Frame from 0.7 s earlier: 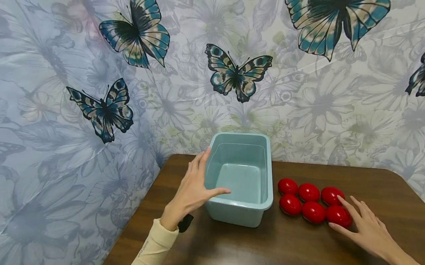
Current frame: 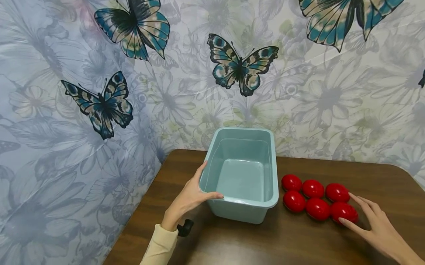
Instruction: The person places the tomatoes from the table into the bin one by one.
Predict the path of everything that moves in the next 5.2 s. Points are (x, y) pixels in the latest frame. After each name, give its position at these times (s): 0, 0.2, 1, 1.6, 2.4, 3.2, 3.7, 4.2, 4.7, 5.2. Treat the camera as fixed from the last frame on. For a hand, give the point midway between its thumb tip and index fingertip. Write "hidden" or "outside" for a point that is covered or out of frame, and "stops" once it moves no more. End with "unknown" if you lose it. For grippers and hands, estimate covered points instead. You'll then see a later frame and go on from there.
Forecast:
red tomato: (344, 213) (344, 213) (346, 213) (304, 163) (239, 139) (242, 140) (260, 175) stops
right hand: (349, 206) (343, 208) (343, 214) (306, 162) (243, 137) (246, 138) (243, 141) (259, 144) (300, 170) (320, 198)

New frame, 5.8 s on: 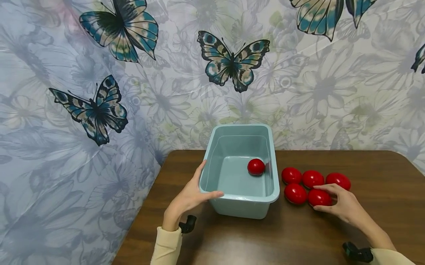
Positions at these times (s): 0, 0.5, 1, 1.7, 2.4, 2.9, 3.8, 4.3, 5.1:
red tomato: (320, 199) (320, 199) (320, 200) (290, 138) (251, 129) (248, 131) (250, 191) stops
right hand: (315, 201) (315, 201) (316, 202) (289, 135) (251, 126) (247, 129) (252, 129) (275, 145) (290, 192)

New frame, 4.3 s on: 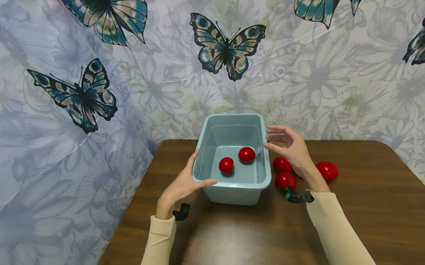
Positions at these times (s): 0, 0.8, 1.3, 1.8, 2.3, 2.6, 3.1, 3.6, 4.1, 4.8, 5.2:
red tomato: (286, 182) (286, 182) (287, 182) (286, 182) (288, 181) (294, 163) (276, 131) (246, 122) (243, 124) (219, 181) (219, 181)
right hand: (268, 136) (282, 182) (282, 182) (282, 182) (284, 180) (290, 162) (273, 128) (243, 120) (239, 121) (243, 122) (254, 123)

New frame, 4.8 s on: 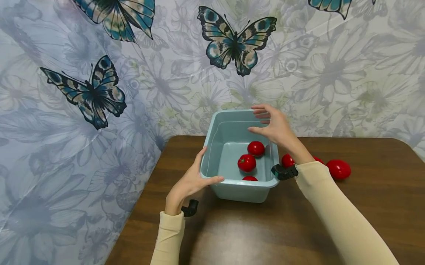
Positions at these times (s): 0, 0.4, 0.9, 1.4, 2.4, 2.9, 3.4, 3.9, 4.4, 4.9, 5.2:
red tomato: (339, 169) (339, 169) (339, 169) (339, 169) (338, 168) (336, 169) (336, 169) (336, 171) (336, 155) (270, 119) (250, 118)
right hand: (252, 119) (263, 120) (296, 132) (327, 157) (335, 168) (334, 170) (334, 170) (334, 171) (330, 150) (270, 114) (250, 116)

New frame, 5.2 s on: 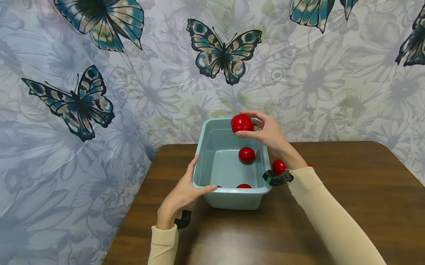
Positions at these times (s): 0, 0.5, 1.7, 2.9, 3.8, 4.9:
red tomato: (242, 124) (238, 131) (229, 173) stops
red tomato: (309, 166) (309, 166) hidden (302, 168) (302, 168) (252, 123)
right hand: (240, 122) (237, 128) (242, 128) (299, 166) (298, 168) (249, 118)

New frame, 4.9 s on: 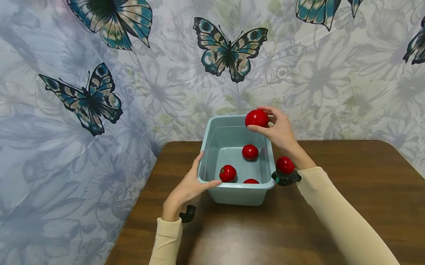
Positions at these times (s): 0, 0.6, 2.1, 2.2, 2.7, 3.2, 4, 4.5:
red tomato: (257, 120) (249, 125) (225, 150) stops
red tomato: (285, 165) (285, 165) (285, 165) (285, 165) (287, 163) (286, 163) (286, 164) (290, 148)
right hand: (254, 116) (246, 121) (285, 151) (284, 156) (284, 162) (283, 164) (284, 165) (287, 146)

